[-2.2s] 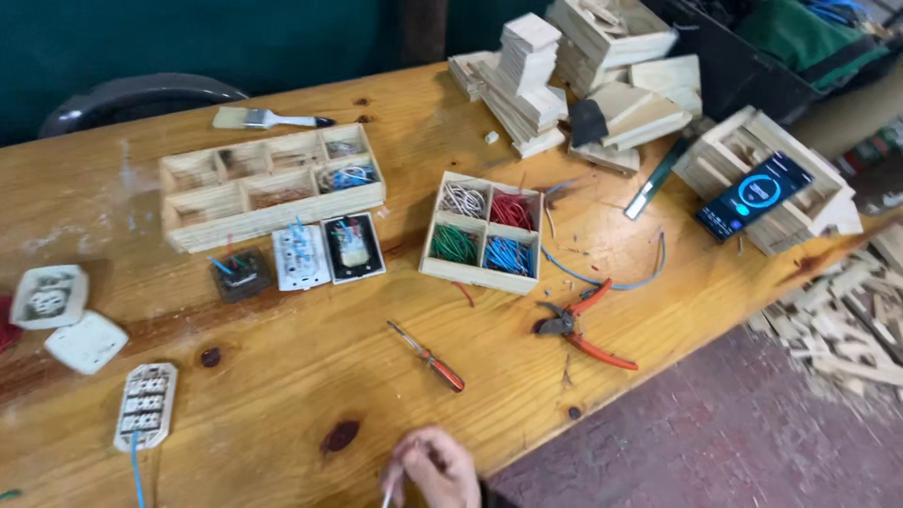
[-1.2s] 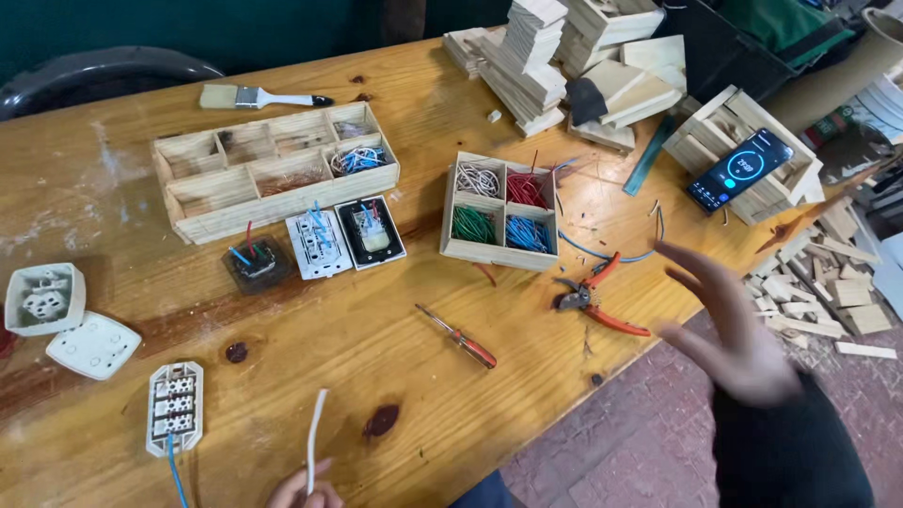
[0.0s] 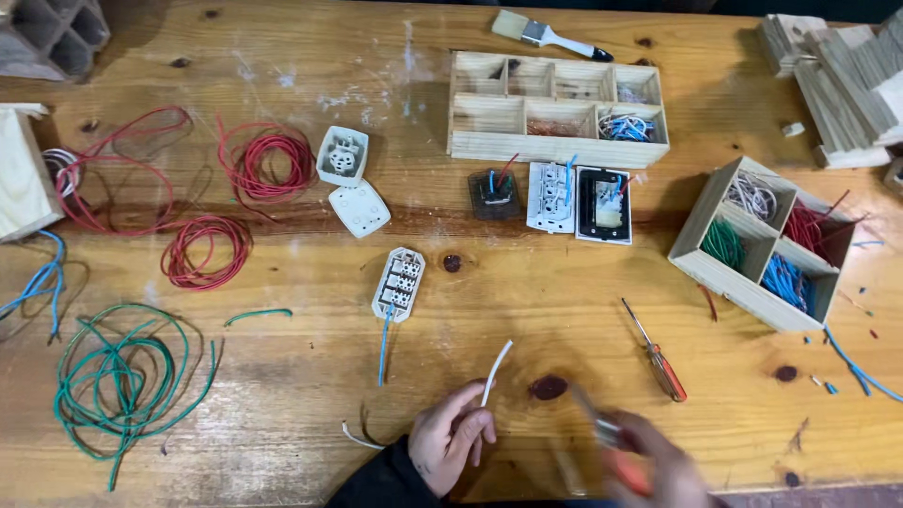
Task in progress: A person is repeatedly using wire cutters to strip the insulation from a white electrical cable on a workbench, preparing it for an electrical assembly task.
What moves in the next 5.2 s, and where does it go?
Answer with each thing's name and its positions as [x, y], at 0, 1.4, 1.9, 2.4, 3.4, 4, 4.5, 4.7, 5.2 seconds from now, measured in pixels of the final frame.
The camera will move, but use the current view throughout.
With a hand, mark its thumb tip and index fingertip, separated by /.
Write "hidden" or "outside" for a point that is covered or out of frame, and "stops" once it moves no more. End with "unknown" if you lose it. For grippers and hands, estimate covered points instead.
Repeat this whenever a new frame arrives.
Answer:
orange-handled cutters: [618, 452] [795, 451] [864, 440] [636, 431] [533, 441] [532, 443] [536, 460] [526, 463] [514, 444]
short white wire: [492, 375] [455, 359] [461, 357] [472, 344] [516, 376] [520, 378] [507, 393] [497, 400] [500, 402]
long white wire piece: hidden hidden hidden hidden hidden hidden [372, 404] [387, 403] [405, 394]
left hand: [483, 414]/[489, 387] [456, 403]/[471, 400] [459, 399]/[475, 394] [466, 383]/[475, 386] [492, 411]/[488, 424] [498, 412]/[495, 414] [497, 434]/[515, 391] [494, 443]/[513, 403] [480, 418]/[483, 427]
right hand: [625, 459]/[620, 419] [774, 464]/[800, 456] [842, 433]/[858, 433] [642, 419]/[642, 404] [521, 464]/[533, 432] [525, 465]/[538, 446] [528, 480]/[531, 474] [518, 494]/[515, 486] [515, 481]/[483, 456]

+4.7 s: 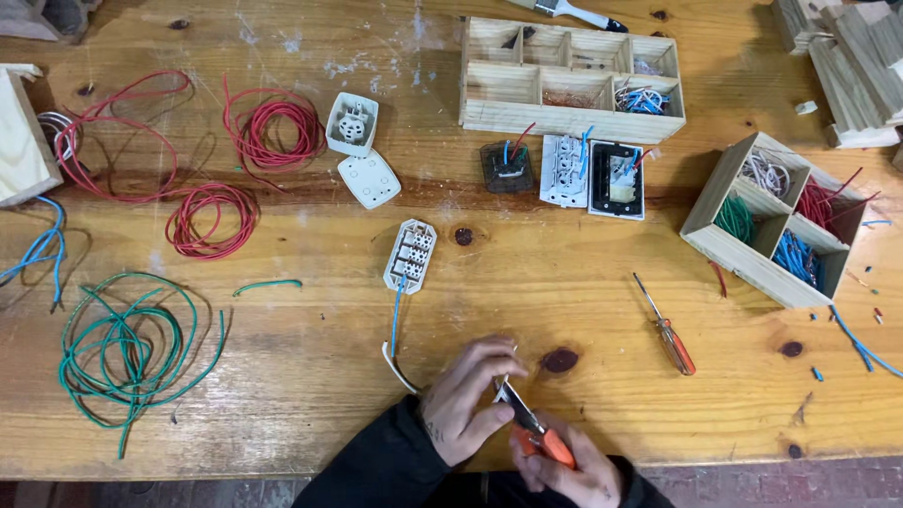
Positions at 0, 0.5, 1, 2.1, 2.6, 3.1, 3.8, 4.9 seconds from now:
orange-handled cutters: [538, 430] [528, 412] [520, 419] [549, 429] [589, 403] [538, 390] [897, 494] [772, 398]
short white wire: [508, 370] [509, 373] [497, 390] [491, 370] [474, 342] [510, 368] [472, 344] [482, 341]
long white wire piece: [398, 373] [411, 365] [387, 363] [384, 367] [461, 383] [571, 388] [723, 394] [859, 326]
left hand: [506, 410]/[522, 373] [491, 387]/[491, 398] [497, 407]/[479, 408] [481, 384]/[486, 366] [466, 359]/[478, 336] [495, 374]/[503, 361] [463, 364]/[471, 347] [478, 360]/[480, 344]
right hand: [526, 463]/[522, 455] [524, 449]/[491, 427] [512, 443]/[482, 429] [559, 457]/[513, 440] [588, 429]/[559, 425] [509, 389]/[517, 376] [840, 462]/[805, 454] [795, 406]/[756, 379]

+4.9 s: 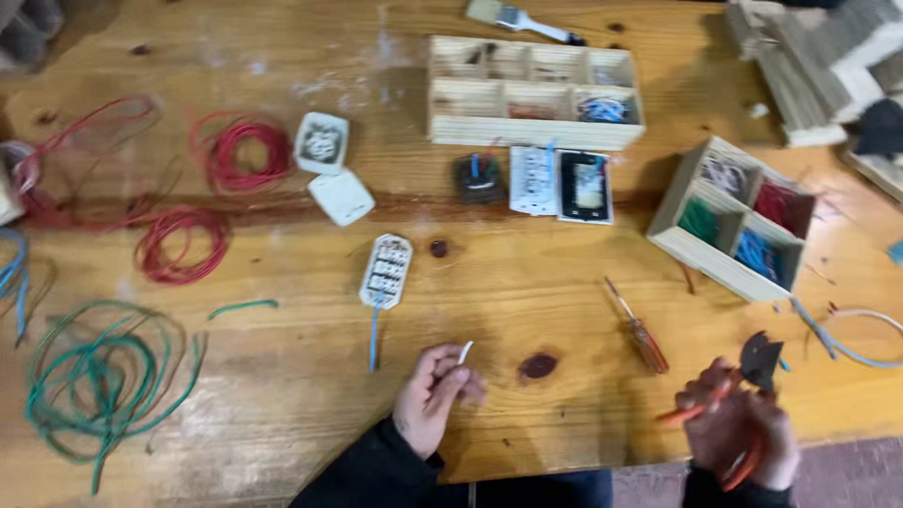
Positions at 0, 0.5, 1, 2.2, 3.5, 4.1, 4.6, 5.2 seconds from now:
orange-handled cutters: [742, 392] [611, 391] [599, 388] [486, 388] [512, 396] stops
short white wire: [464, 353] [445, 357] [469, 355] [462, 361] [465, 367] [474, 360] [473, 365] [489, 360]
left hand: [461, 372]/[463, 356] [441, 357]/[457, 353] [468, 373]/[480, 363] [450, 384]/[459, 373] [480, 392]/[461, 389] [468, 385]/[461, 376] [476, 393]/[459, 386] [480, 395]/[456, 363]
right hand: [763, 399]/[727, 375] [623, 394]/[593, 363] [610, 390]/[580, 371] [475, 394]/[486, 354] [500, 409]/[509, 371] [496, 408]/[509, 373] [503, 407]/[515, 373] [507, 408]/[509, 375]

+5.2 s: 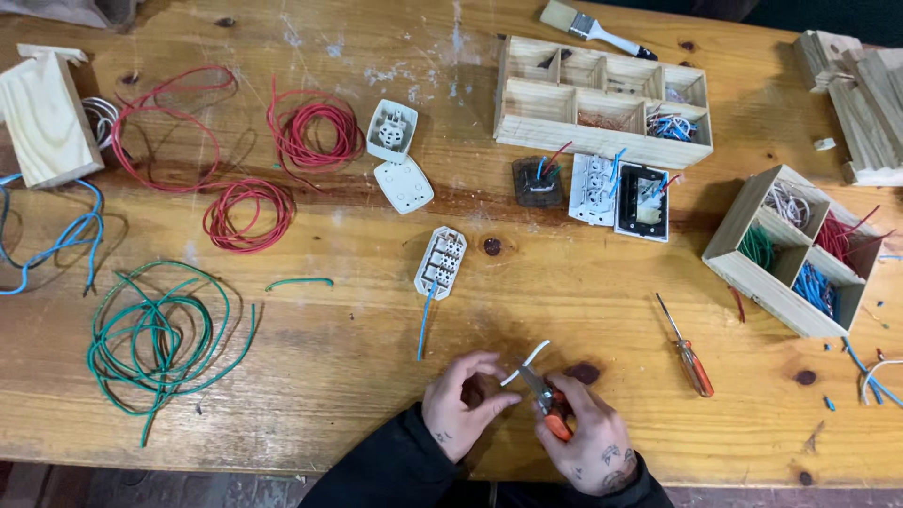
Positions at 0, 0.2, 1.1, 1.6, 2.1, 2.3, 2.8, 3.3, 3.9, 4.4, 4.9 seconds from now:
orange-handled cutters: [550, 405] [553, 399] [529, 407] [530, 412] [528, 413] [529, 414] [532, 416] [534, 425] [537, 449] [549, 442] [544, 443]
short white wire: [526, 363] [529, 357] [516, 357] [516, 362] [515, 368] [514, 370] [513, 378] [515, 385] [515, 407] [519, 401] [527, 399]
left hand: [517, 396]/[497, 362] [519, 392]/[500, 362] [498, 383]/[502, 380] [496, 385]/[503, 391] [492, 381]/[501, 388] [492, 381]/[506, 387] [493, 395]/[497, 404] [492, 404]/[500, 407] [498, 430]/[501, 452] [504, 426]/[517, 439] [506, 421]/[517, 424]
right hand: [540, 413]/[546, 380] [543, 410]/[550, 376] [528, 421]/[529, 382] [530, 426]/[528, 387] [523, 425]/[525, 383] [525, 427]/[524, 386] [528, 420]/[526, 382] [532, 427]/[525, 386] [535, 450]/[522, 414] [527, 452]/[533, 405] [526, 446]/[531, 401]

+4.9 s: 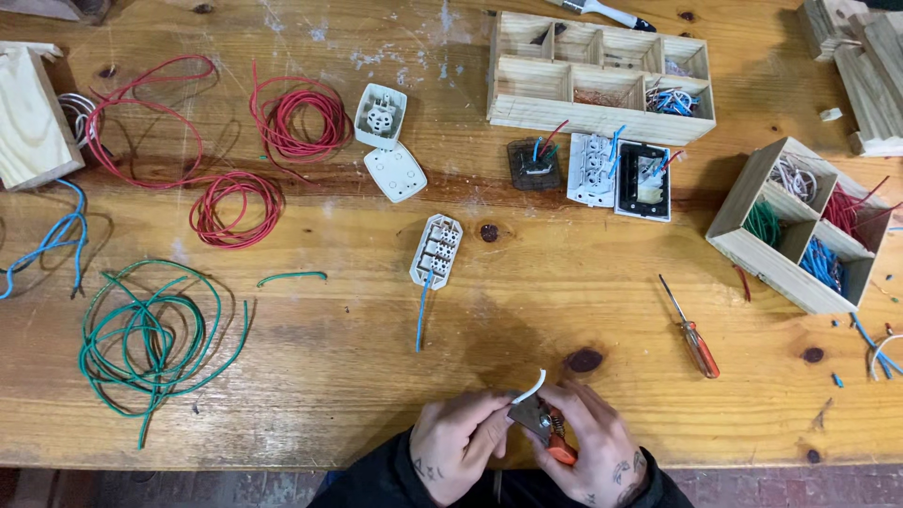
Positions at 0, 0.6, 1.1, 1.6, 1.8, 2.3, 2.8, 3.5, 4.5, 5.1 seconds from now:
orange-handled cutters: [549, 432] [552, 421] [584, 419] [559, 423] [553, 425] [556, 433] [552, 433] [542, 423] [610, 358] [568, 430]
short white wire: [531, 389] [538, 370] [548, 362] [540, 368] [536, 376] [533, 391] [531, 390] [525, 378] stops
orange-handled screwdriver: [690, 330] [690, 330] [690, 330] [690, 330] [690, 330] [690, 330] [690, 330] [690, 330] [692, 330] [710, 331]
left hand: [510, 412]/[521, 415] [514, 399]/[517, 400] [522, 381]/[529, 375] [524, 389]/[518, 417] [521, 396]/[506, 430] [513, 412]/[518, 434] [504, 413]/[513, 435] [497, 405]/[511, 420] [503, 403]/[517, 412] [512, 392]/[507, 392]
right hand: [531, 435]/[535, 390] [539, 425]/[539, 391] [561, 430]/[566, 389] [546, 423]/[544, 384] [543, 431]/[538, 388] [542, 431]/[534, 403] [535, 432]/[531, 398] [532, 423]/[528, 384] [590, 368]/[612, 323] [543, 430]/[565, 384]

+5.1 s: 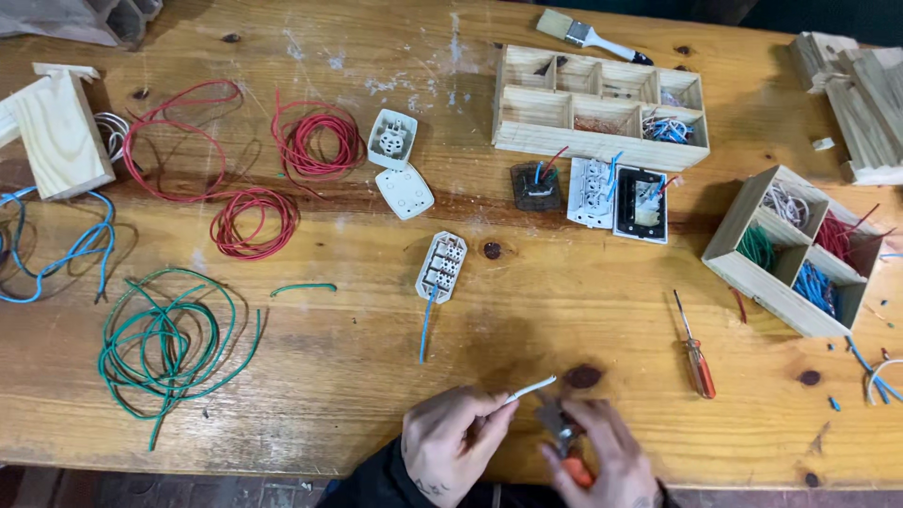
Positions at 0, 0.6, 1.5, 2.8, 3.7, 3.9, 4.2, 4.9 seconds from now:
orange-handled cutters: [567, 446] [558, 451] [556, 454] [649, 337] stops
short white wire: [529, 389] [543, 400] [538, 409] [549, 392] [550, 407] [539, 397] [527, 402] [500, 440]
left hand: [512, 405]/[508, 405] [517, 415]/[513, 420] [516, 434]/[513, 430] [530, 421]/[532, 408] [523, 415]/[527, 430] [523, 405]/[521, 398] [494, 416]/[507, 397] [486, 435]/[478, 460]
right hand: [543, 447]/[565, 401] [535, 443]/[548, 406] [545, 447]/[544, 410] [590, 401]/[564, 387] [558, 411]/[537, 403] [564, 395]/[548, 392] [543, 388]/[534, 432] [512, 444]/[515, 429]

